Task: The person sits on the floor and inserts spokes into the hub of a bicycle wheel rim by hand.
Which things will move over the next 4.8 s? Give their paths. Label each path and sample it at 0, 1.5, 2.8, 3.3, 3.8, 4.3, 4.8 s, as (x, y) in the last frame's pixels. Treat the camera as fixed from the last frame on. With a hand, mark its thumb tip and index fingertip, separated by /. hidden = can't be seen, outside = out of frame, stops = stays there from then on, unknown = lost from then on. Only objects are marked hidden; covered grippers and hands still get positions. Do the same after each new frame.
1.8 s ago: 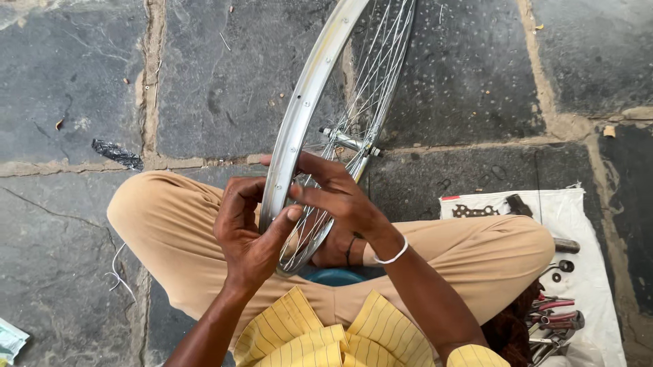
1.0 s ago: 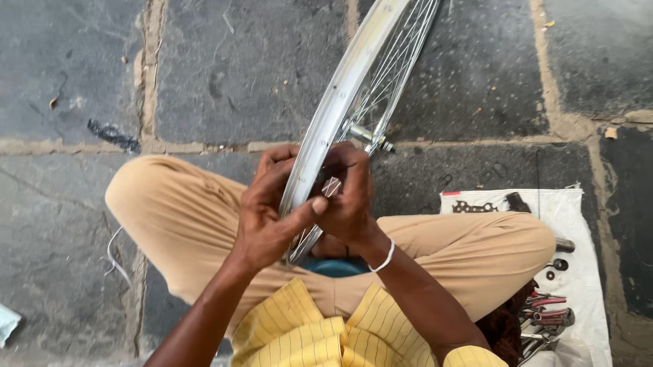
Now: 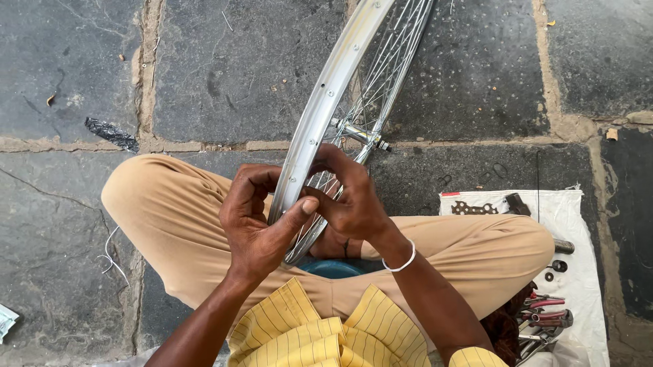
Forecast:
small round metal spoke key: hidden (321, 207) hidden (329, 188) (332, 191) (336, 195) hidden
left hand: (310, 202)/(287, 179) (313, 205)/(297, 165) (339, 191)/(317, 146) (316, 203)/(292, 171) (321, 206)/(314, 169) (326, 207)/(320, 165) (316, 200)/(298, 151)
right hand: (301, 195)/(300, 159) (298, 204)/(316, 170) (319, 193)/(334, 177) (317, 198)/(304, 153) (313, 197)/(326, 172) (307, 189)/(331, 176) (330, 186)/(329, 154)

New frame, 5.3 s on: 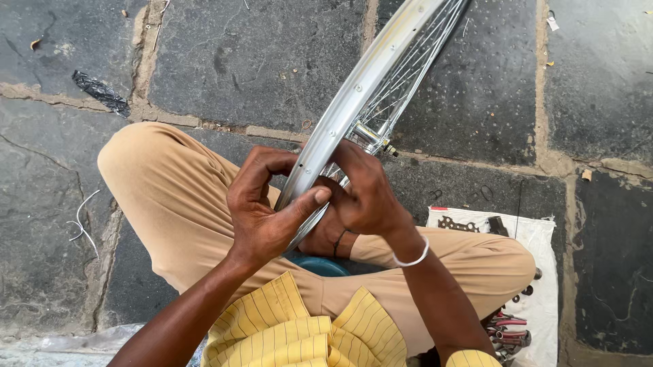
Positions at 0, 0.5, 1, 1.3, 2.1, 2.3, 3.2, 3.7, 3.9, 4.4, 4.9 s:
small round metal spoke key: hidden hidden (333, 175) (331, 178) (347, 174) hidden hidden hidden hidden hidden hidden
left hand: (325, 195)/(308, 164) (338, 187)/(318, 138) (327, 196)/(306, 166) (323, 206)/(313, 176) (334, 197)/(319, 170) (337, 200)/(322, 157) (346, 199)/(335, 159) (319, 194)/(300, 160) (318, 195)/(297, 163) (320, 193)/(308, 152) (323, 191)/(309, 142)
right hand: (321, 180)/(316, 153) (321, 185)/(332, 167) (330, 193)/(318, 147) (327, 202)/(315, 157) (324, 182)/(341, 152) (330, 200)/(346, 181) (329, 196)/(345, 178) (323, 192)/(316, 151) (305, 180)/(305, 150) (315, 181)/(329, 150) (313, 178)/(322, 156)

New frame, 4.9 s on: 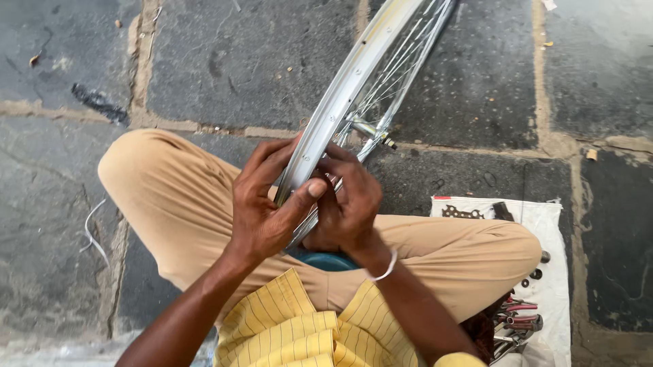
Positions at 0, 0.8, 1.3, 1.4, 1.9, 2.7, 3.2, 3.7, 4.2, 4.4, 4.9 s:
small round metal spoke key: hidden (340, 153) (308, 174) (311, 169) hidden hidden (353, 162) (326, 173) (329, 177) (330, 178) hidden
left hand: (321, 190)/(304, 143) (322, 190)/(307, 150) (305, 194)/(287, 162) (308, 189)/(292, 161) (312, 190)/(297, 154) (338, 202)/(323, 162) (333, 180)/(315, 137) (312, 185)/(281, 141) (324, 188)/(310, 156) (321, 184)/(295, 148) (329, 196)/(314, 164)
right hand: (311, 178)/(318, 155) (332, 166)/(349, 146) (292, 173)/(313, 159) (307, 170)/(319, 153) (287, 179)/(315, 161) (322, 192)/(348, 173) (337, 150)/(342, 133) (294, 172)/(318, 148) (329, 171)/(328, 146) (299, 172)/(327, 159) (333, 184)/(317, 154)

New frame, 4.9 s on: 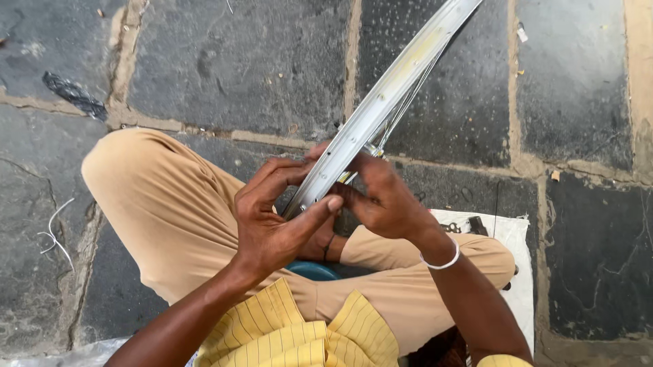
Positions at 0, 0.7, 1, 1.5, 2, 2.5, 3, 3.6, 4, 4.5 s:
silver spoked bicycle wheel: (365, 131) (364, 136) (354, 147) (366, 133) (364, 136) (363, 140) (362, 129) (367, 139) (363, 147) (364, 136)
left hand: (333, 202)/(319, 170) (330, 200)/(319, 148) (334, 181)/(304, 125) (308, 198)/(293, 164) (307, 200)/(292, 169) (317, 206)/(288, 162) (323, 201)/(306, 166) (337, 210)/(315, 167) (340, 209)/(322, 155) (327, 202)/(312, 168)
right hand: (337, 191)/(323, 161) (317, 198)/(335, 171) (325, 181)/(325, 163) (313, 201)/(305, 156) (290, 182)/(308, 159) (315, 202)/(299, 173) (306, 190)/(309, 157) (319, 188)/(345, 167) (330, 204)/(344, 186) (306, 214)/(321, 196)

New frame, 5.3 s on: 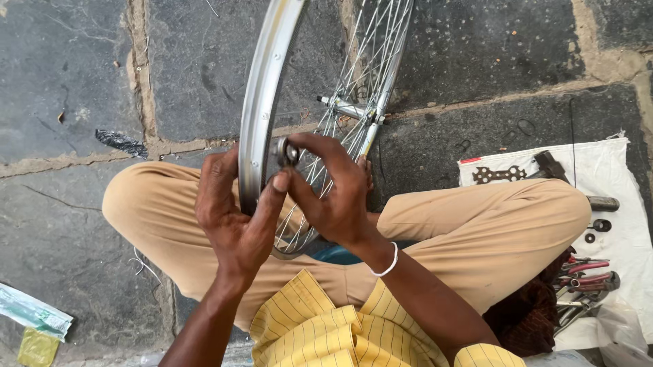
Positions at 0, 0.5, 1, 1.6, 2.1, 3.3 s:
small round metal spoke key: (287, 153) hidden hidden (292, 159) (298, 161) hidden
left hand: (283, 177)/(257, 149) (278, 189)/(254, 168) (285, 193)/(262, 165) (290, 188)/(264, 167) (290, 189)/(263, 158) (312, 192)/(291, 146)
right hand: (288, 173)/(296, 143) (284, 181)/(266, 153) (281, 161)/(267, 149) (292, 179)/(263, 146) (299, 166)/(288, 146) (283, 195)/(299, 161)

